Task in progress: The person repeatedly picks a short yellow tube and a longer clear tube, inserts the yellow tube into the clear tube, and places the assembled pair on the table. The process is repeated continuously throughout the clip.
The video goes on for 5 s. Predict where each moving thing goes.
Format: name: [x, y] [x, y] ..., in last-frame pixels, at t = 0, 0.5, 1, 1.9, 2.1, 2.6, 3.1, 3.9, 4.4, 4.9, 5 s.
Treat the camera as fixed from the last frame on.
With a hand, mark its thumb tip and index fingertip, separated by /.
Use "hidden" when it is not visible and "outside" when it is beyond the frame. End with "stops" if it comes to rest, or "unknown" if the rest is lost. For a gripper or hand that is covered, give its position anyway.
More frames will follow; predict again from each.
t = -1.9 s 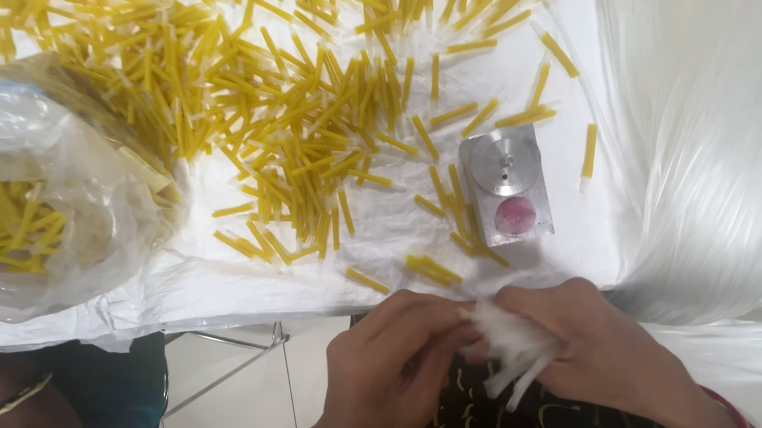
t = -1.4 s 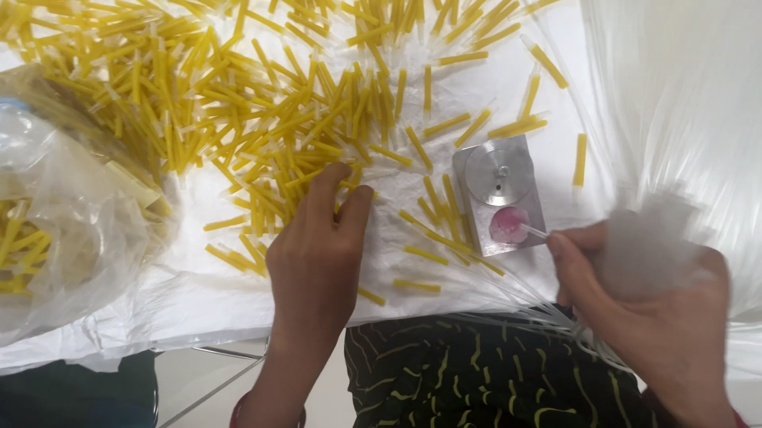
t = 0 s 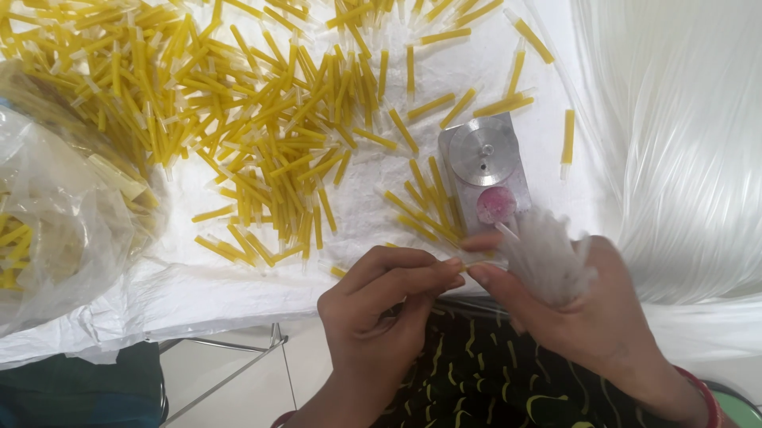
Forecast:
bundle of long clear tubes: [548, 262] [657, 233] [515, 287] [624, 271] [603, 299] [558, 284] [555, 269] [662, 235] [638, 223] [594, 261] [583, 256]
short yellow tube: hidden hidden hidden [441, 253] [450, 266] [465, 279] hidden hidden hidden hidden hidden
short yellow tube: hidden hidden hidden hidden hidden hidden hidden hidden [421, 183] [464, 240] [464, 248]
left hand: [440, 277]/[452, 261] [411, 323]/[416, 312] [473, 310]/[477, 295] [421, 265]/[432, 241] [445, 276]/[443, 256] [439, 286]/[455, 270] [449, 292]/[462, 276] [442, 252]/[454, 235] [407, 182]/[411, 166] [445, 250]/[448, 231] [439, 255]/[452, 237]
right hand: [481, 278]/[476, 262] [523, 260]/[503, 241] [487, 314]/[502, 186] [522, 260]/[518, 241] [501, 283]/[501, 266] [484, 285]/[478, 274] [488, 292]/[485, 294] [528, 261]/[522, 256] [525, 225]/[518, 206] [492, 247]/[489, 239] [487, 251]/[487, 244]

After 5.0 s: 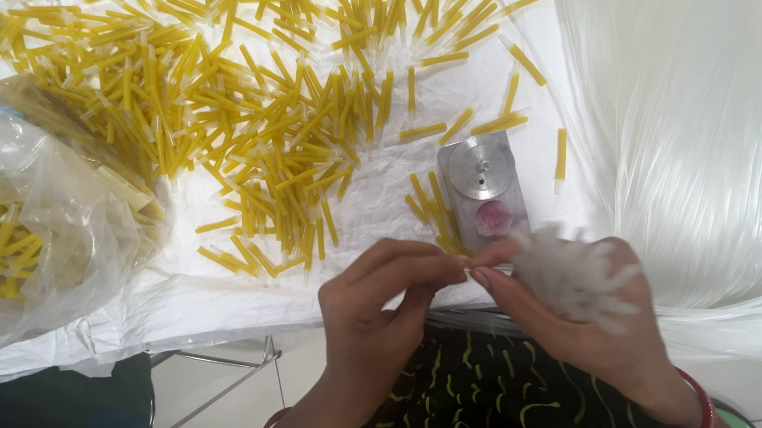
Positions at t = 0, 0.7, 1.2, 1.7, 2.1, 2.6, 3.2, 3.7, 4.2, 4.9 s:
bundle of long clear tubes: [574, 276] [741, 177] [724, 191] [634, 252] [614, 215] [639, 278] [614, 285] [549, 287] [580, 270] [570, 275]
short yellow tube: [423, 130] [423, 130] [423, 130] [423, 130] [416, 125] [451, 239] [461, 248] [467, 260] hidden hidden
left hand: [440, 272]/[453, 256] [397, 343]/[407, 334] [568, 286]/[568, 264] [435, 153]/[436, 142] [417, 134]/[409, 127] [449, 249]/[448, 231] [458, 260]/[452, 245] [442, 267]/[456, 253] [455, 278]/[472, 261] [456, 301]/[456, 289]
right hand: [485, 270]/[484, 263] [584, 206]/[562, 216] [650, 153]/[607, 159] [529, 255]/[513, 230] [547, 215]/[546, 214] [516, 255]/[520, 235] [503, 258]/[505, 242] [501, 280]/[493, 244] [490, 265]/[479, 262] [492, 319]/[478, 302]

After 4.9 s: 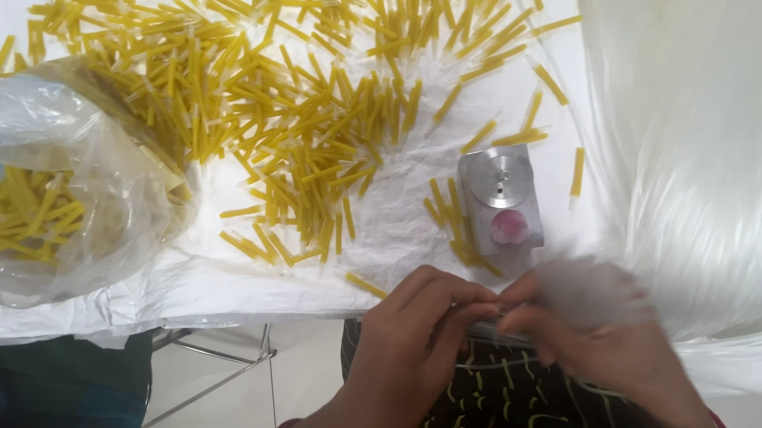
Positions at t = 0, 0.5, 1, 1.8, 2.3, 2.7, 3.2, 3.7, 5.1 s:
bundle of long clear tubes: [589, 295] [620, 243] [645, 266] [558, 267] [642, 247] [534, 306] [652, 237] [669, 227] [593, 244]
short yellow tube: hidden [339, 222] [406, 242] [477, 269] hidden hidden hidden hidden hidden
short yellow tube: [448, 102] [448, 102] [448, 102] [448, 102] [448, 102] [448, 102] [448, 102] [472, 89] [504, 261]
left hand: [480, 311]/[481, 299] [359, 232]/[336, 219] [402, 261]/[412, 236] [459, 278]/[473, 263] [453, 329]/[452, 321] [490, 304]/[486, 284] [456, 166]/[451, 165] [463, 103]/[465, 86] [480, 263]/[497, 248]
right hand: [510, 333]/[496, 316] [547, 256]/[553, 241] [546, 263]/[543, 246] [496, 279]/[489, 268] [543, 267]/[528, 270] [510, 325]/[495, 303] [561, 256]/[554, 252] [577, 230]/[576, 225] [518, 262]/[508, 262]

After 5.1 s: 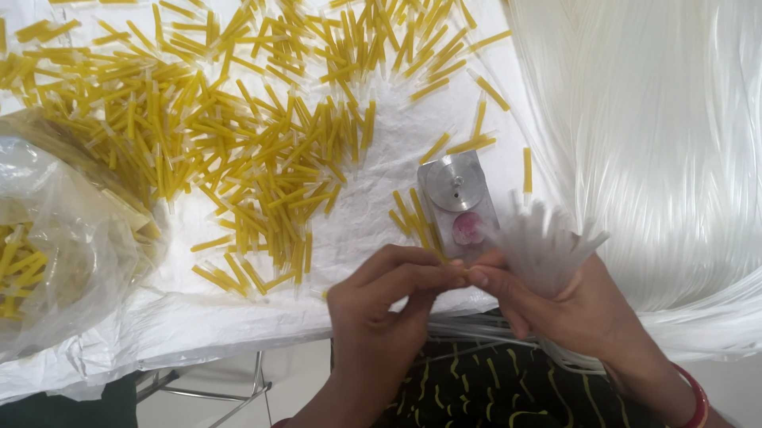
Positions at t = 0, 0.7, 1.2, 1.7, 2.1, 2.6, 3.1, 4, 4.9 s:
bundle of long clear tubes: [544, 250] [523, 290] [593, 247] [538, 242] [574, 261] [574, 281] [583, 305] [549, 312] [540, 260]
short yellow tube: hidden hidden hidden [330, 223] [380, 228] [440, 261] [444, 268] [437, 266] [445, 276]
left hand: [440, 278]/[452, 263] [443, 314]/[442, 298] [291, 228]/[299, 214] [321, 235]/[314, 220] [360, 255]/[373, 207] [439, 272]/[435, 253] [439, 281]/[438, 263] [433, 280]/[431, 266] [422, 281]/[433, 267]
right hand: [478, 273]/[470, 274] [479, 337]/[456, 308] [509, 272]/[512, 271] [495, 259]/[499, 243] [495, 255]/[485, 241] [485, 273]/[479, 252] [489, 283]/[484, 262] [465, 279]/[463, 252] [465, 276]/[452, 272]

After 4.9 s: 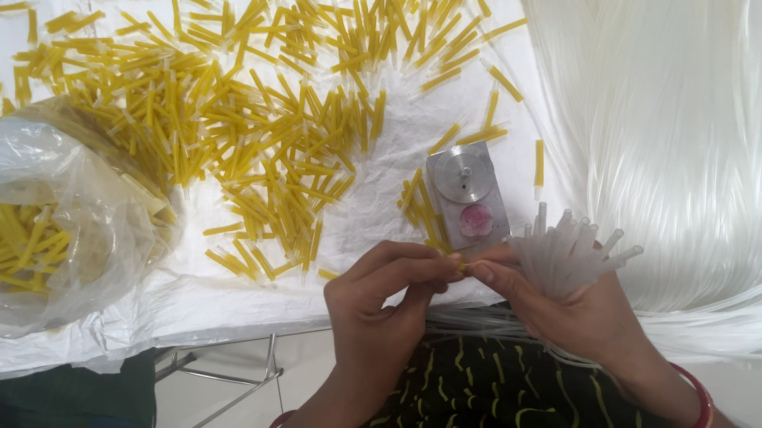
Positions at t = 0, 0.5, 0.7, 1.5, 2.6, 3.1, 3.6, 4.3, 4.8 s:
bundle of long clear tubes: [562, 256] [530, 321] [533, 319] [573, 291] [615, 275] [568, 269] [557, 281] [647, 246] [601, 230]
left hand: [438, 272]/[450, 258] [439, 373]/[433, 356] [474, 325]/[476, 308] [463, 288]/[477, 274] [470, 277]/[472, 261] [455, 289]/[466, 276] [451, 322]/[463, 308] [443, 218]/[429, 214] [434, 232]/[424, 214]
right hand: [483, 269]/[470, 265] [529, 299]/[511, 283] [486, 355]/[482, 334] [510, 304]/[504, 286] [512, 279]/[509, 263] [495, 282]/[484, 275] [494, 305]/[488, 310] [543, 257]/[537, 252] [534, 243]/[537, 222]

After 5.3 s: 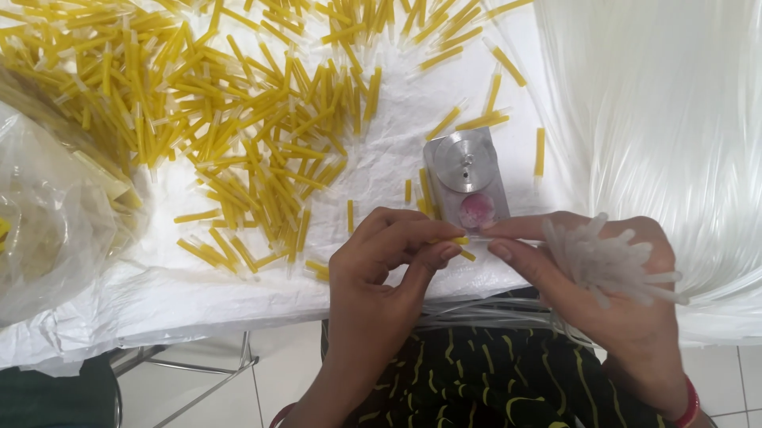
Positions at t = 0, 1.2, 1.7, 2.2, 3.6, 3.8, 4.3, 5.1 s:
bundle of long clear tubes: [605, 259] [540, 274] [611, 260] [593, 235] [529, 288] [548, 278] [627, 237] [592, 275]
short yellow tube: hidden hidden [422, 195] [422, 195] [422, 195] [422, 195] [419, 193] [454, 253]
left hand: [454, 248]/[455, 231] [439, 330]/[439, 318] [439, 263]/[440, 255] [422, 235]/[428, 216] [440, 342]/[444, 334] [472, 314]/[468, 299] [415, 236]/[434, 225] [446, 270]/[453, 247]
right hand: [507, 243]/[500, 221] [511, 270]/[504, 204] [514, 292]/[504, 271] [510, 239]/[520, 223] [535, 277]/[517, 271] [500, 332]/[485, 312] [527, 252]/[527, 245] [491, 265]/[487, 244]

